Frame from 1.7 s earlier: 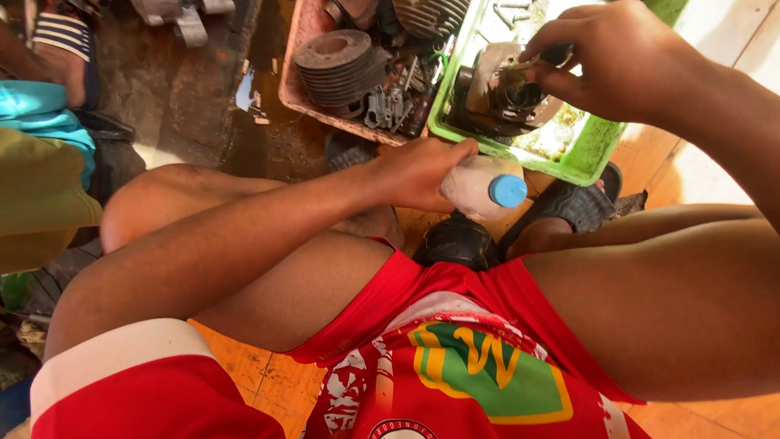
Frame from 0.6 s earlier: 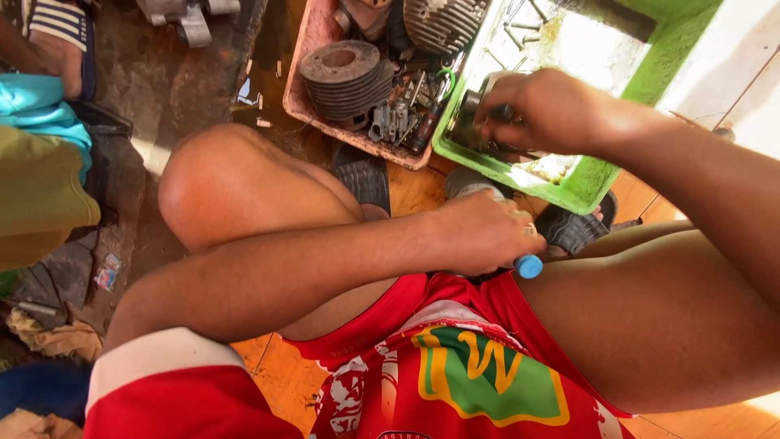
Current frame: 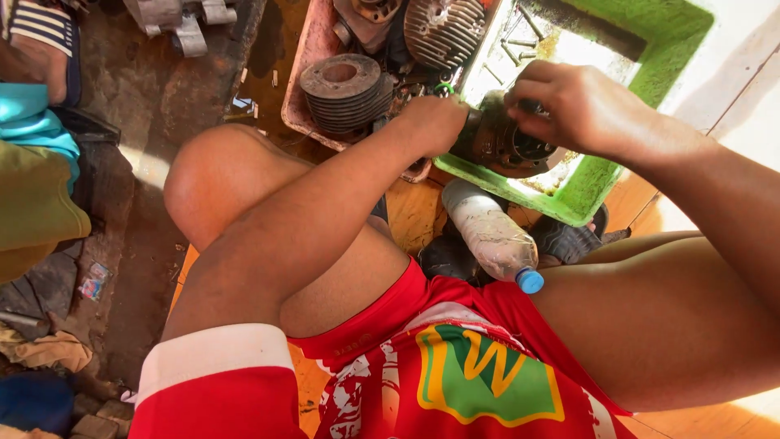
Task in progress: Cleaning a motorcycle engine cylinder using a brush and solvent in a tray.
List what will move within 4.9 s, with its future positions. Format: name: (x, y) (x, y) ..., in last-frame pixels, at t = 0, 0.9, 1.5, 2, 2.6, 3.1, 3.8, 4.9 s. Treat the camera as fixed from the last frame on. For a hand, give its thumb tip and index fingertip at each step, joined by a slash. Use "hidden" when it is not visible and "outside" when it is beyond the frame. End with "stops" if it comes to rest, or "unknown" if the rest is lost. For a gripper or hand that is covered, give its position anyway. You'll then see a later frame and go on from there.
dark-handled cleaning brush: (522, 112) (509, 126) (513, 113) (534, 73) (519, 103) (489, 133) (485, 122) (499, 104)
wet metal engine cylinder: (512, 137) (511, 134) (515, 134) (525, 131) (521, 130) (522, 120) (501, 140) (499, 135)
left hand: (445, 126)/(451, 119) (446, 136)/(457, 129) (456, 135)/(463, 126) (480, 137)/(463, 125) (455, 129)/(463, 121) (455, 113)/(469, 117) (462, 102)/(461, 107) (465, 103)/(456, 111)
right hand: (522, 130)/(516, 117) (508, 137)/(504, 129) (514, 124)/(509, 118) (537, 80)/(538, 77) (519, 109)/(520, 93) (486, 136)/(491, 127) (483, 131)/(494, 119) (498, 114)/(500, 104)

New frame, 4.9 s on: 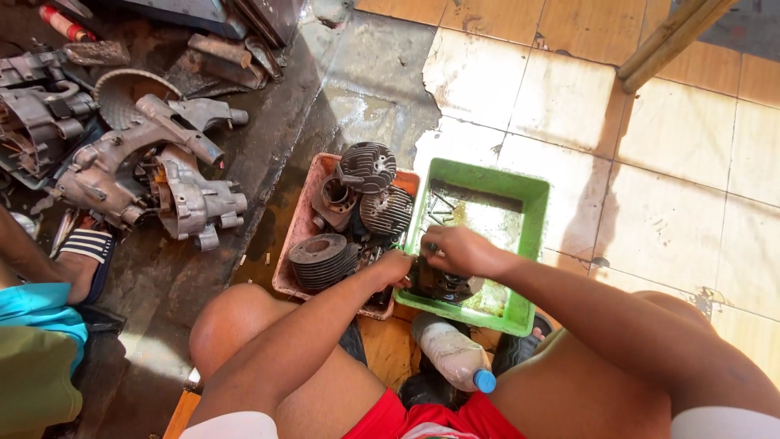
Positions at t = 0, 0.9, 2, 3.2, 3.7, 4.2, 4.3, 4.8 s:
dark-handled cleaning brush: (429, 251) (432, 242) (463, 228) (488, 242) (480, 283) (484, 281) (494, 270) (478, 299)
left hand: (414, 255)/(410, 262) (418, 262)/(407, 260) (417, 269)/(403, 249) (411, 285)/(404, 254) stops
right hand: (429, 258)/(430, 251) (436, 247)/(439, 239) (462, 232)/(463, 233) (490, 245)/(489, 241) (479, 283)/(481, 286) (485, 287)/(488, 289) (491, 278)/(497, 279) (483, 304)/(486, 302)

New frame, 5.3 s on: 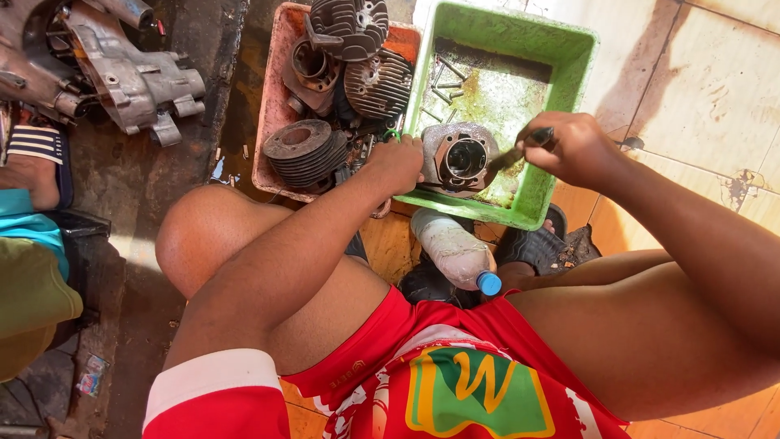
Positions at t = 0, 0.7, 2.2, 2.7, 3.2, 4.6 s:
dark-handled cleaning brush: (517, 150) (524, 121) (510, 176) (465, 205) (463, 199) (464, 191)
left hand: (421, 178)/(409, 150) (421, 177)/(410, 149) (423, 177)/(410, 149) (421, 169)/(415, 145) (413, 163)/(419, 141) (419, 172)/(417, 141)
right hand: (525, 149)/(522, 149) (532, 117)/(527, 113) (510, 185)/(505, 171) (466, 212)/(457, 201) (463, 205)/(464, 198) (466, 199)/(465, 192)

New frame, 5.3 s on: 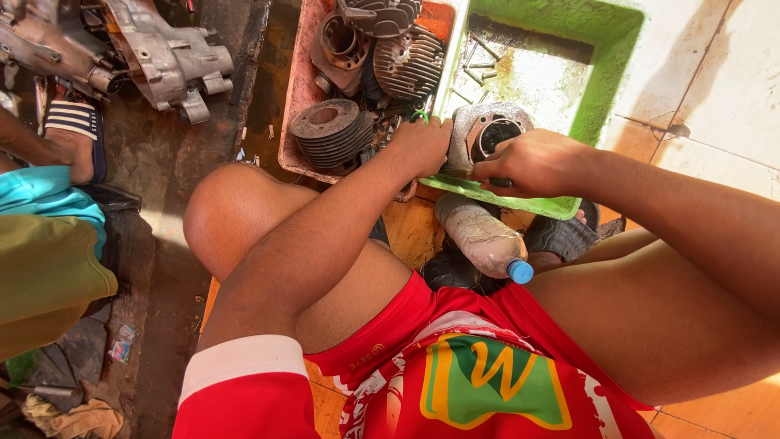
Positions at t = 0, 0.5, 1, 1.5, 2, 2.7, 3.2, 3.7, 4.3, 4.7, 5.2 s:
dark-handled cleaning brush: (490, 179) (498, 174) (494, 172) (493, 131) (487, 127) (469, 135) (481, 111) (483, 122) (480, 146) (486, 141) (487, 146)
wet metal engine cylinder: (489, 138) (488, 138) (488, 137) (483, 145) stops
left hand: (442, 157)/(441, 125) (441, 157)/(439, 126) (443, 156)/(438, 129) (446, 134)/(439, 135) (437, 129)/(445, 125) (436, 123)/(443, 125) (434, 108)/(442, 128) (431, 105)/(434, 121) (447, 137)/(441, 125) (441, 148)/(442, 132) (437, 144)/(438, 137)
right hand: (488, 187)/(491, 180) (498, 183)/(499, 179) (496, 181)/(489, 177) (491, 138)/(481, 135) (483, 136)/(475, 130) (461, 141)/(454, 136) (474, 116)/(469, 120) (476, 126)/(471, 128) (480, 160)/(465, 154) (487, 151)/(479, 143) (494, 153)/(481, 150)

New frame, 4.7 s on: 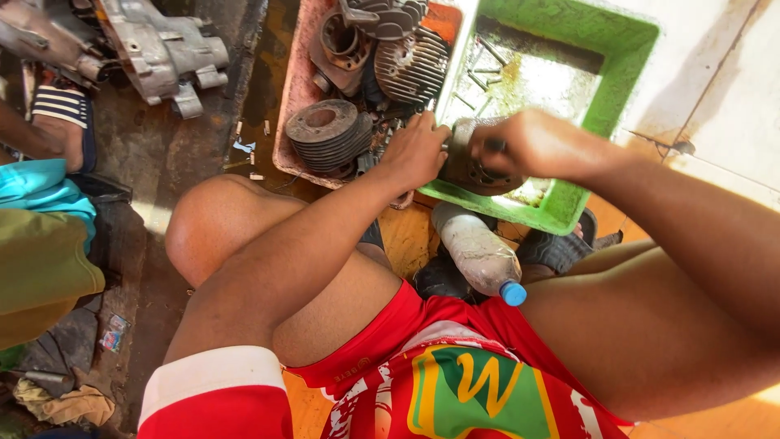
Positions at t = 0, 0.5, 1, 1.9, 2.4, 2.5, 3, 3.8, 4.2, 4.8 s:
plastic bottle with blue cap: (477, 251) (477, 251) (477, 251) (477, 251) (477, 251) (477, 251) (477, 251) (477, 251) (477, 251) (501, 248)
dark-handled cleaning brush: (487, 148) (488, 153) (493, 131) (492, 135) (490, 144) (494, 127) (482, 152) (521, 102) (572, 134) (577, 120)
wet metal engine cylinder: (484, 159) (486, 154) (492, 154) (493, 154) (490, 154) (492, 152) (488, 152) (495, 148) (497, 149) (515, 157)
left hand: (441, 151)/(443, 135) (438, 147)/(440, 140) (437, 161)/(451, 135) (435, 148)/(444, 135) (436, 168)/(446, 131) (437, 169)/(449, 127) (447, 170)/(450, 126) (446, 172)/(449, 120) (442, 166)/(466, 122) (466, 267)/(502, 223)
right hand: (488, 158)/(480, 150) (494, 161)/(482, 157) (494, 141)/(487, 133) (492, 155)/(494, 150) (492, 154)/(483, 152) (495, 141)/(488, 136) (488, 161)/(479, 154) (532, 94)/(526, 106) (574, 129)/(567, 141) (576, 124)/(571, 130)

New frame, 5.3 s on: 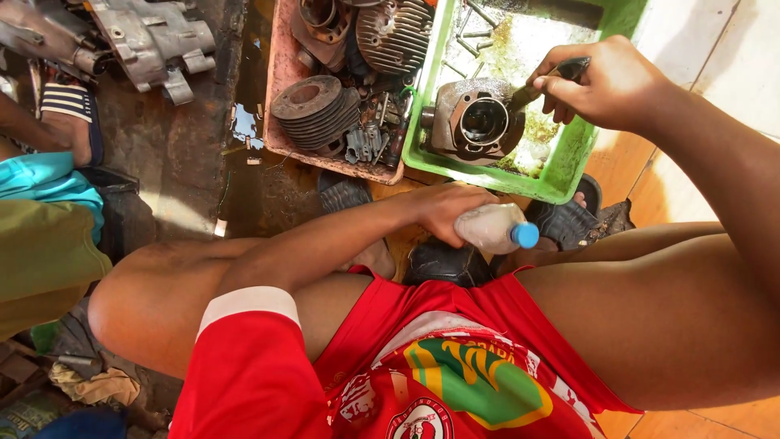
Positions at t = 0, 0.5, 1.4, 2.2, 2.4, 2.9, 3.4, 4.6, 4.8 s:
plastic bottle with blue cap: (487, 226) (446, 126) (315, 150) (310, 138) (309, 130) (314, 125) (314, 123) (311, 139) (317, 144)
dark-handled cleaning brush: (545, 83) (540, 77) (536, 69) (525, 75) (523, 76) (519, 76) (519, 76) (526, 78) (527, 76)
left hand: (459, 240)/(493, 201) (436, 135)/(446, 90) (368, 169)/(349, 135) (367, 168)/(348, 131) (368, 160)/(351, 119) (374, 154)/(354, 116) (377, 144)/(349, 112) (366, 171)/(354, 137) (372, 175)/(360, 142)
right hand: (547, 84)/(537, 91) (541, 75)/(540, 85) (531, 65)/(541, 78) (513, 67)/(534, 85) (511, 68)/(534, 87) (509, 69)/(528, 86) (508, 70)/(528, 86) (521, 63)/(536, 61) (522, 63)/(537, 61)

